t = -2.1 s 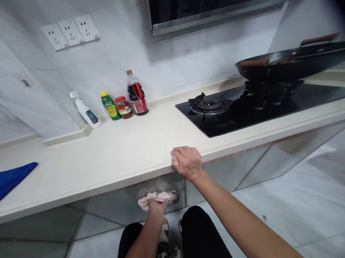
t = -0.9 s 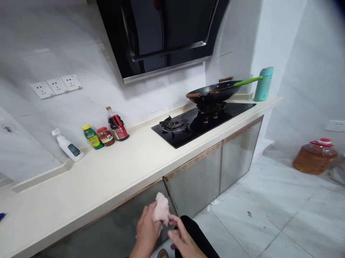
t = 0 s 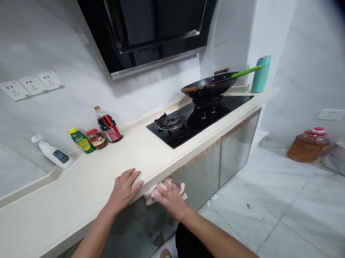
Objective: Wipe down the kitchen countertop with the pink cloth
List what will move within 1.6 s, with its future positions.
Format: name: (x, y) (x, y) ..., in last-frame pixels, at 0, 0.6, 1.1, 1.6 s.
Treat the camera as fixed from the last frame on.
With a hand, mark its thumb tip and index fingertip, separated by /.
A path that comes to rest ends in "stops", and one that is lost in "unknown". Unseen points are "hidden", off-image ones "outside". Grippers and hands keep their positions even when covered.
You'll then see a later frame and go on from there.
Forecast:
pink cloth: (164, 191) (168, 185) (212, 149) (207, 156)
right hand: (161, 196)/(155, 195) (166, 191)/(163, 191) (210, 154)/(211, 147) (201, 162)/(205, 157)

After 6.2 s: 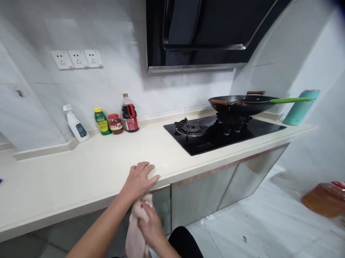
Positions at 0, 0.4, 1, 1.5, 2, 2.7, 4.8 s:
pink cloth: (172, 208) (176, 216) (166, 173) (181, 167) (219, 142) (164, 168) (170, 140)
left hand: (156, 177)/(155, 169) (153, 174)/(154, 170) (150, 171)/(151, 163) (148, 168)/(147, 161) (155, 172)/(152, 167) (151, 171)/(150, 164) unknown

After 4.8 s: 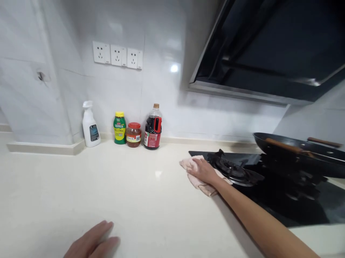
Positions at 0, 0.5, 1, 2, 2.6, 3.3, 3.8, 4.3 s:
pink cloth: (201, 174) (184, 156) (132, 184) (176, 161) (213, 214) outside outside (260, 248)
right hand: (190, 171)/(194, 160) (175, 153)/(177, 149) (121, 189)/(120, 174) (168, 157)/(171, 151) (204, 215)/(199, 197) outside/(131, 231) outside outside/(254, 238)

